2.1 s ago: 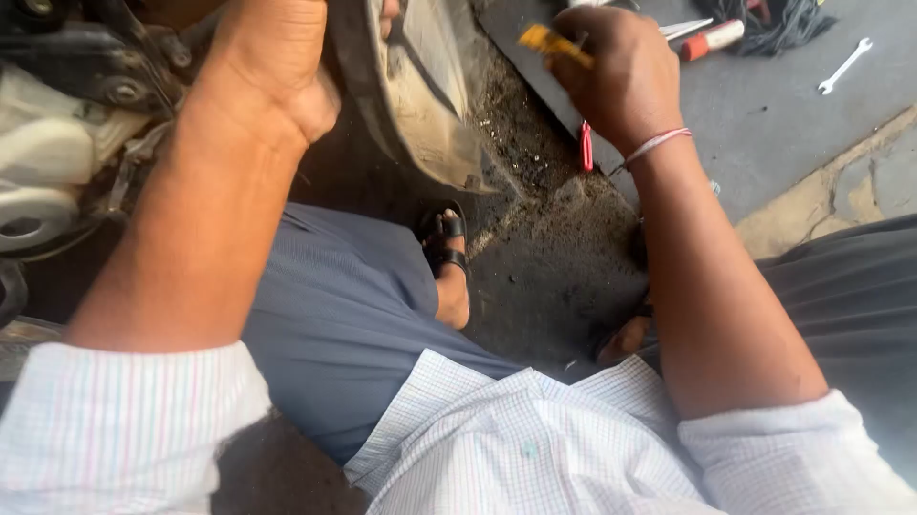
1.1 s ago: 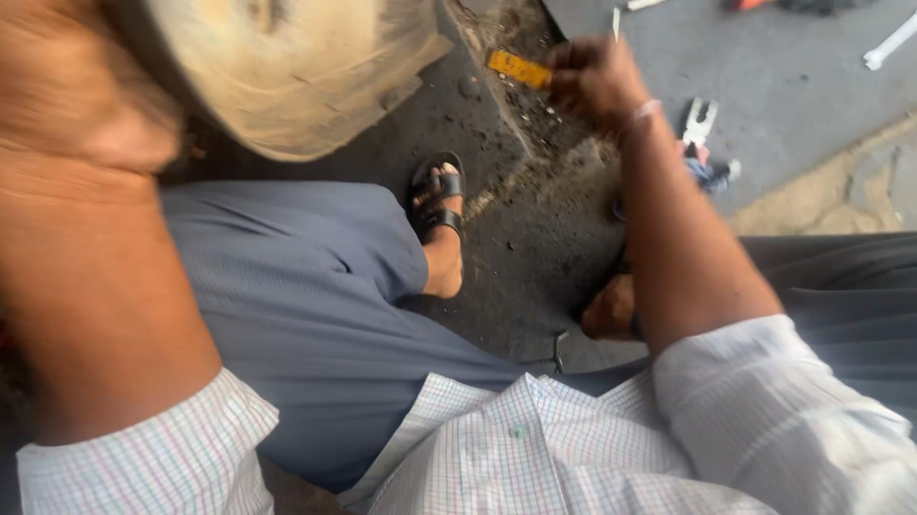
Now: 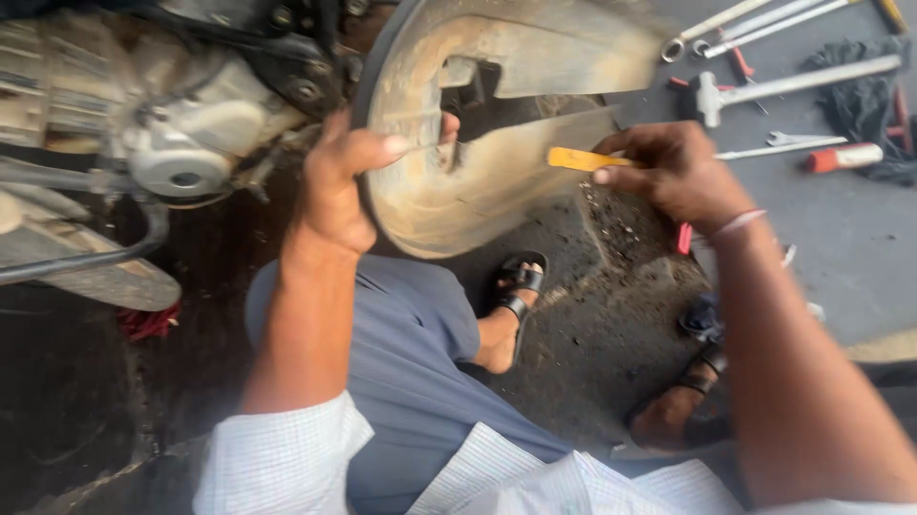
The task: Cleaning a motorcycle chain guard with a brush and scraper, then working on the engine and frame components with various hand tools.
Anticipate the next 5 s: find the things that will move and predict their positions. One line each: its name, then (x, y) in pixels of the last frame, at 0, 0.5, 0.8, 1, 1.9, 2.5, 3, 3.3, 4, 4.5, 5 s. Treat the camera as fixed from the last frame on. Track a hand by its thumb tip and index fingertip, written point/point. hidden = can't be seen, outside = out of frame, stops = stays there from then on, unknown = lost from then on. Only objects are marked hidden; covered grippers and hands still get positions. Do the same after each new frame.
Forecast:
dusty metal chain guard: (494, 150) (613, 182) (608, 179) (591, 174) (618, 141) (629, 136) (630, 151) (583, 113) (629, 162) (660, 143) (693, 137)
yellow scraper blade: (590, 160) (486, 275) (481, 290) (495, 290) (451, 272) (413, 233) (420, 252) (445, 267) (438, 268) (439, 246) (426, 192)
left hand: (407, 155)/(443, 97) (367, 205)/(417, 149) (360, 209)/(423, 157) (337, 208)/(415, 145) (375, 196)/(435, 145) (354, 178)/(457, 137) (359, 186)/(436, 147) (325, 196)/(422, 129) (381, 205)/(453, 165) (363, 191)/(477, 147) (389, 196)/(492, 155)
right hand: (598, 182)/(597, 158) (518, 308)/(497, 265) (514, 320)/(488, 277) (534, 317)/(495, 280) (483, 306)/(458, 272) (444, 266)/(431, 232) (447, 282)/(452, 271) (480, 290)/(469, 264) (467, 298)/(458, 277) (459, 289)/(449, 258) (439, 230)/(437, 206)

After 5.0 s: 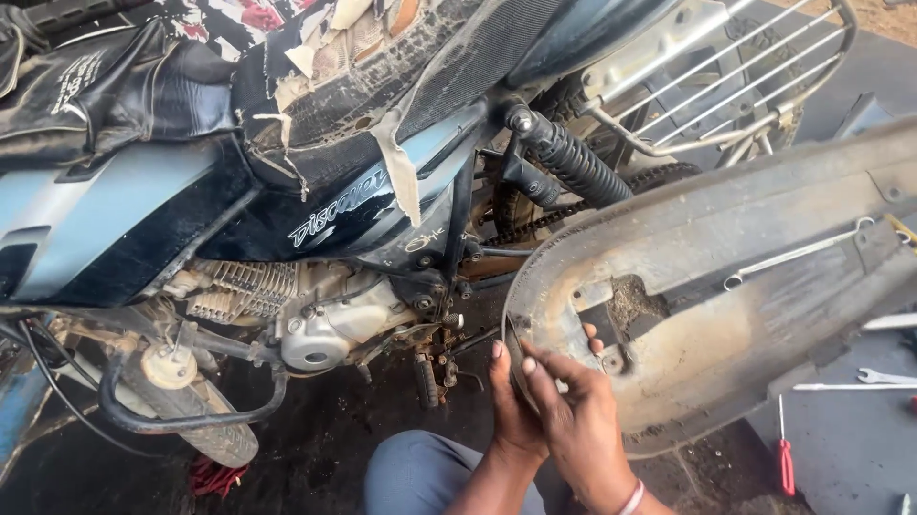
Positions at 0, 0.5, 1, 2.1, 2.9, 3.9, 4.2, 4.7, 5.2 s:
dusty metal chain guard: (716, 312) (670, 315) (693, 340) (637, 384) (667, 363) (615, 336) (587, 346) (582, 340) (607, 328)
yellow scraper blade: (517, 340) (552, 316) (585, 293) (629, 302) (614, 311) (673, 346) (656, 352) (646, 343) (632, 372)
left hand: (492, 342)/(566, 315) (514, 350)/(562, 329) (551, 365)/(569, 343) (596, 401)/(601, 378) (582, 376)/(593, 366) (571, 335)/(587, 317) (578, 320)/(582, 315) (568, 306)/(571, 303) (599, 305)/(602, 294)
right hand: (529, 370)/(524, 352) (542, 337)/(528, 331) (598, 292)/(581, 291) (641, 305)/(631, 313) (619, 318)/(616, 325) (681, 358)/(687, 341) (676, 364)/(671, 352) (672, 373)/(655, 348) (644, 390)/(631, 362)

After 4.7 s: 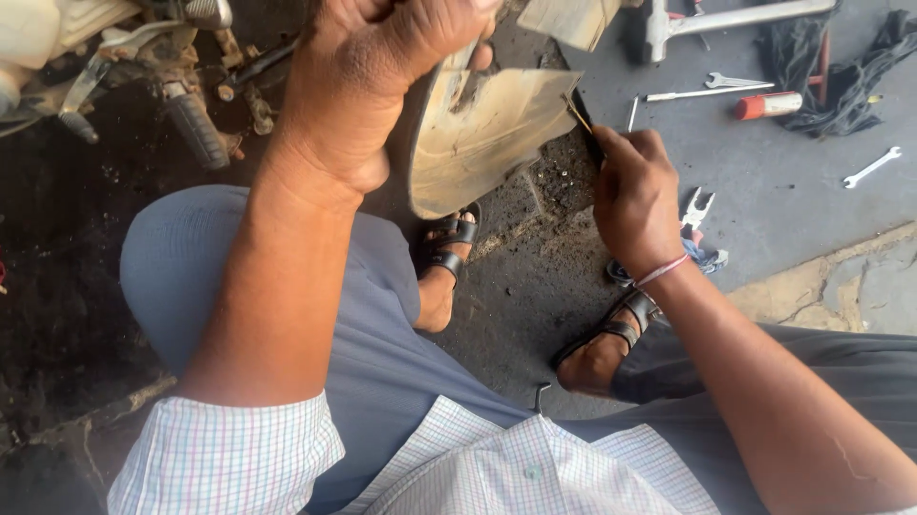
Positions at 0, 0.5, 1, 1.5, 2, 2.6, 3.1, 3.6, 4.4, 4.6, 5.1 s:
dusty metal chain guard: (494, 107) (548, 82) (574, 85) (578, 59) (585, 41) outside (691, 28) outside outside outside outside
yellow scraper blade: (583, 119) (555, 164) (567, 146) (553, 133) (572, 139) (566, 147) (512, 196) (512, 186) (523, 184) (514, 199) (476, 188)
left hand: (468, 14)/(476, 12) (545, 12)/outside outside outside outside (471, 49)/outside (503, 101)/outside (516, 97)/outside (467, 58)/outside (456, 51)/outside (445, 53)/outside
right hand: (609, 163)/(594, 127) (567, 189)/(558, 149) (575, 154)/(569, 142) (576, 162)/(568, 137) (602, 159)/(593, 129) (584, 173)/(564, 135) (548, 209)/(520, 183) (547, 204)/(526, 172) (542, 213)/(521, 169) (532, 221)/(510, 177) (507, 217)/(494, 164)

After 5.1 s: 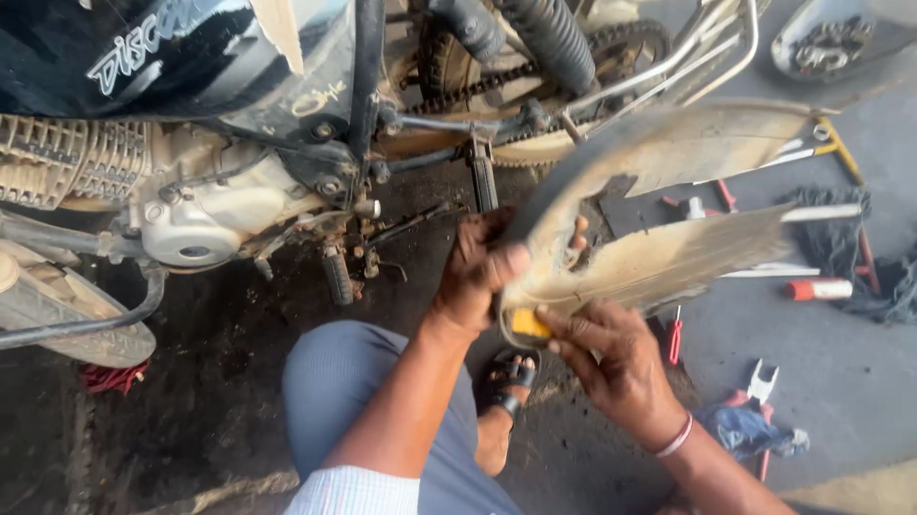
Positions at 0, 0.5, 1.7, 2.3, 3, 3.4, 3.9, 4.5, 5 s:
dusty metal chain guard: (659, 236) (662, 210) (668, 208) (689, 222) (631, 231) (608, 250) (615, 251) (698, 232) (675, 235)
yellow scraper blade: (533, 325) (547, 319) (525, 300) (543, 322) (530, 313) (678, 274) (610, 273) (641, 256) (642, 240)
left hand: (522, 261)/(560, 204) (488, 241)/(542, 191) (482, 236)/(545, 195) (463, 229)/(525, 190) (482, 230)/(527, 189) (492, 229)/(541, 201) (524, 243)/(571, 205) (553, 325)/(596, 236) (516, 247)/(559, 208)
right hand: (555, 346)/(546, 309) (578, 342)/(557, 308) (565, 329)/(538, 289) (573, 340)/(545, 300) (561, 337)/(539, 304) (647, 301)/(667, 251) (611, 289)/(610, 265) (603, 268)/(603, 254) (617, 261)/(637, 265)

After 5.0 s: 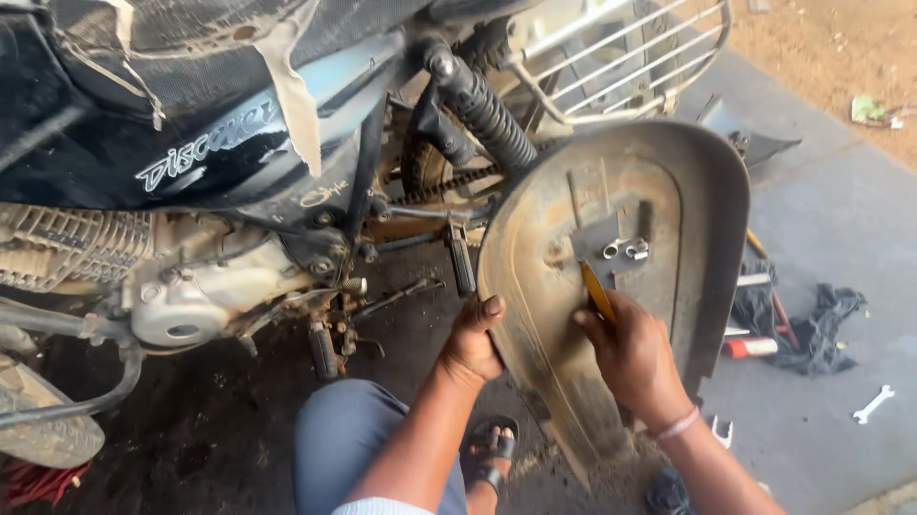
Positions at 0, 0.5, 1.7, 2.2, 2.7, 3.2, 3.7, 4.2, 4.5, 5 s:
dusty metal chain guard: (623, 286) (571, 278) (543, 287) (518, 270) (529, 283) (529, 283) (551, 288) (537, 290) (543, 292) (535, 278)
yellow scraper blade: (598, 293) (593, 367) (547, 367) (519, 320) (532, 342) (527, 335) (510, 275) (491, 255) (501, 251) (529, 337)
left hand: (493, 304)/(525, 270) (469, 278)/(523, 230) (460, 272)/(500, 231) (445, 276)/(484, 229) (449, 283)/(488, 237) (461, 286)/(498, 241) (480, 297)/(515, 256) (475, 295)/(497, 254) (474, 297)/(496, 257) (436, 284)/(479, 240)
right hand: (579, 312)/(596, 315) (605, 373)/(607, 347) (562, 384)/(551, 365) (542, 350)/(535, 337) (539, 358)/(534, 346) (536, 347)/(528, 330) (522, 314)/(523, 304) (501, 287)/(503, 272) (508, 290)/(513, 279) (542, 357)/(539, 339)

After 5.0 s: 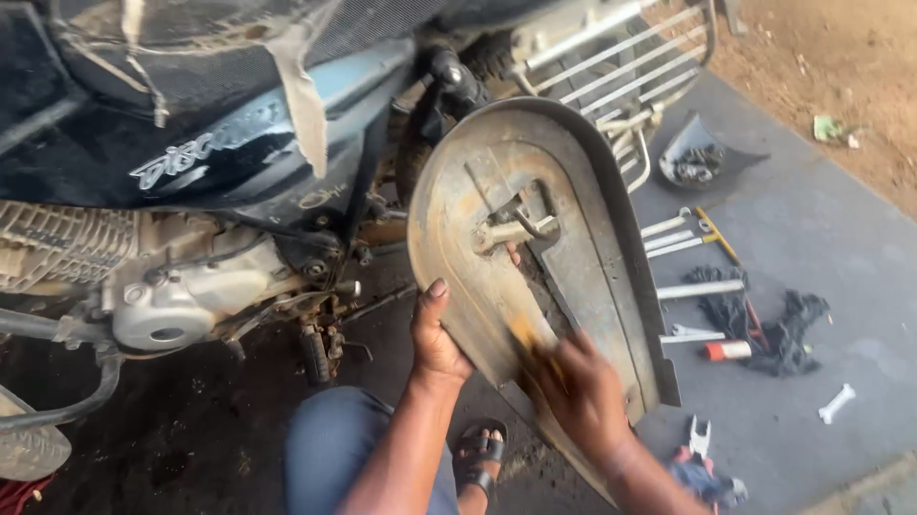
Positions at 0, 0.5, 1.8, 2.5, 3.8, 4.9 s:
dusty metal chain guard: (537, 279) (504, 256) (490, 258) (475, 247) (466, 237) (456, 228)
yellow scraper blade: (527, 338) (537, 352) (515, 281) (572, 375) (546, 326) (598, 377)
left hand: (441, 285)/(479, 240) (418, 280)/(457, 237) (397, 282)/(431, 224) (389, 271)/(428, 208) (386, 272)/(413, 201) (379, 262)/(398, 190)
right hand: (541, 356)/(538, 339) (541, 368)/(541, 356) (535, 313)/(533, 296) (580, 393)/(575, 377) (570, 359)/(567, 340) (605, 397)/(598, 381)

